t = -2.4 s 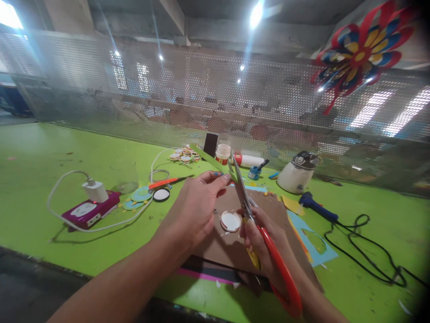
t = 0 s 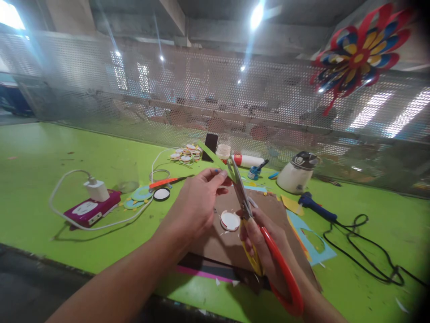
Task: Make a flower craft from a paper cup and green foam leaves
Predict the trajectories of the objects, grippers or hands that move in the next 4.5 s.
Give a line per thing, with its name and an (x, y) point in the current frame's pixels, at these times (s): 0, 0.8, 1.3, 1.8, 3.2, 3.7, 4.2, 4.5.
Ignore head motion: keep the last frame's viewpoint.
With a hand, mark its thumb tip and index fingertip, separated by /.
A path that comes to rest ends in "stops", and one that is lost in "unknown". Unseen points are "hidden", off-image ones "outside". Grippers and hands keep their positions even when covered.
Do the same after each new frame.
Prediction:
green foam leaf strip: (219, 162) (219, 161) (219, 161) (220, 160) (224, 160) (224, 161) (228, 158) (230, 160)

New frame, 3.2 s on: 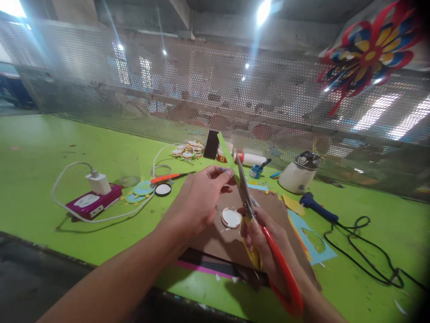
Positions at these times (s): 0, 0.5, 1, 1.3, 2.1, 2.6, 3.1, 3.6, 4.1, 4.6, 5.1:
green foam leaf strip: (228, 157) (228, 157) (232, 154) (234, 157) (239, 160) (239, 159) (238, 160) (237, 162) (239, 165) stops
left hand: (235, 170)/(233, 175) (235, 170)/(232, 175) (237, 170)/(234, 175) (239, 172)/(235, 176) (240, 176)/(239, 181) (243, 177)/(237, 182) (241, 177)/(236, 181) (236, 174)/(235, 179) (243, 177)/(235, 183) stops

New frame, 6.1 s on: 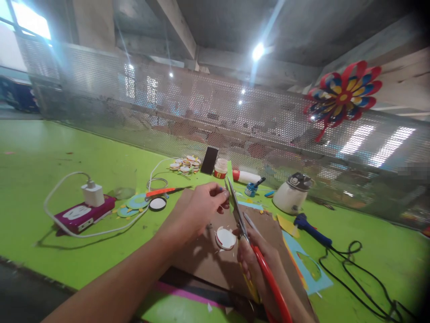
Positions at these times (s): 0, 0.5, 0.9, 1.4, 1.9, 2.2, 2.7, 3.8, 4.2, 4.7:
green foam leaf strip: (230, 184) (230, 186) (230, 186) (230, 188) (230, 189) (230, 188) (228, 193) (228, 195) stops
right hand: (238, 238)/(231, 237) (237, 244)/(234, 233) (239, 238)/(232, 239) (241, 235)/(230, 240) (243, 233)/(229, 237) (241, 233)/(229, 238) (236, 239)/(230, 243) (237, 241)/(237, 228) (232, 242)/(231, 236) (235, 242)/(235, 229)

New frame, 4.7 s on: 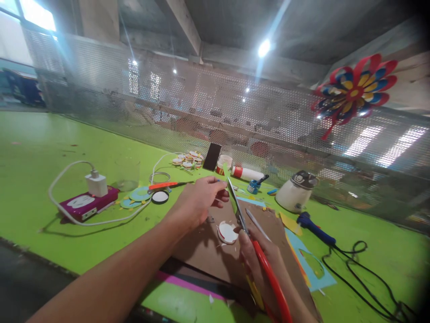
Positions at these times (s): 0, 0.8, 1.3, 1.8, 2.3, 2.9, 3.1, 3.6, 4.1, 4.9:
green foam leaf strip: (231, 192) (229, 193) (230, 194) (228, 197) (229, 198) (231, 200) (231, 198) (231, 198) (233, 202) (236, 206)
right hand: (238, 236)/(238, 223) (238, 231)/(230, 235) (235, 232)/(229, 236) (234, 233)/(228, 237) (235, 232)/(230, 237) (236, 234)/(229, 237) (234, 235)/(231, 234) unknown

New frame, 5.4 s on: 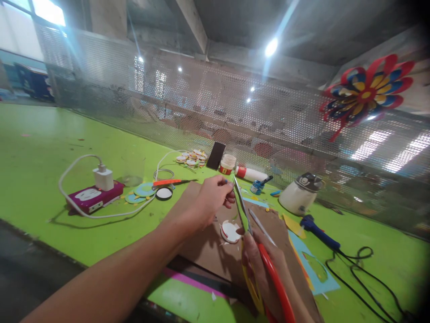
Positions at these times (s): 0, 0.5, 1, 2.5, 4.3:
green foam leaf strip: (241, 206) (241, 207) (241, 206) (243, 215) (245, 216)
left hand: (234, 186)/(234, 189) (236, 187)/(234, 190) (234, 189)/(235, 191) (240, 193)/(240, 196) (245, 191)/(243, 193)
right hand: (243, 236)/(242, 223) (242, 237)/(242, 224) (241, 237)/(241, 224) (249, 242)/(247, 227) unknown

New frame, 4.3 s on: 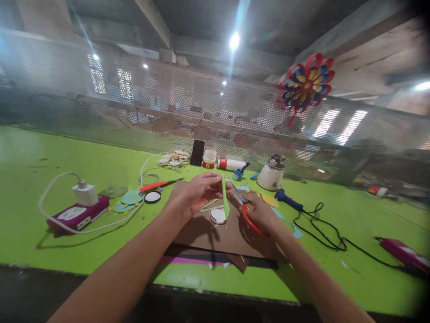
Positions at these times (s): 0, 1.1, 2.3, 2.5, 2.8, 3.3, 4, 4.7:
green foam leaf strip: (225, 198) (220, 191) (231, 195) (227, 197) (239, 204) (233, 214) (244, 202) (244, 201)
left hand: (223, 178)/(221, 180) (215, 178)/(213, 180) (217, 184)/(217, 187) (218, 179)/(217, 178) (239, 206)/(235, 210) (239, 213)/(234, 216) (239, 216)/(233, 219) (231, 198)/(233, 208)

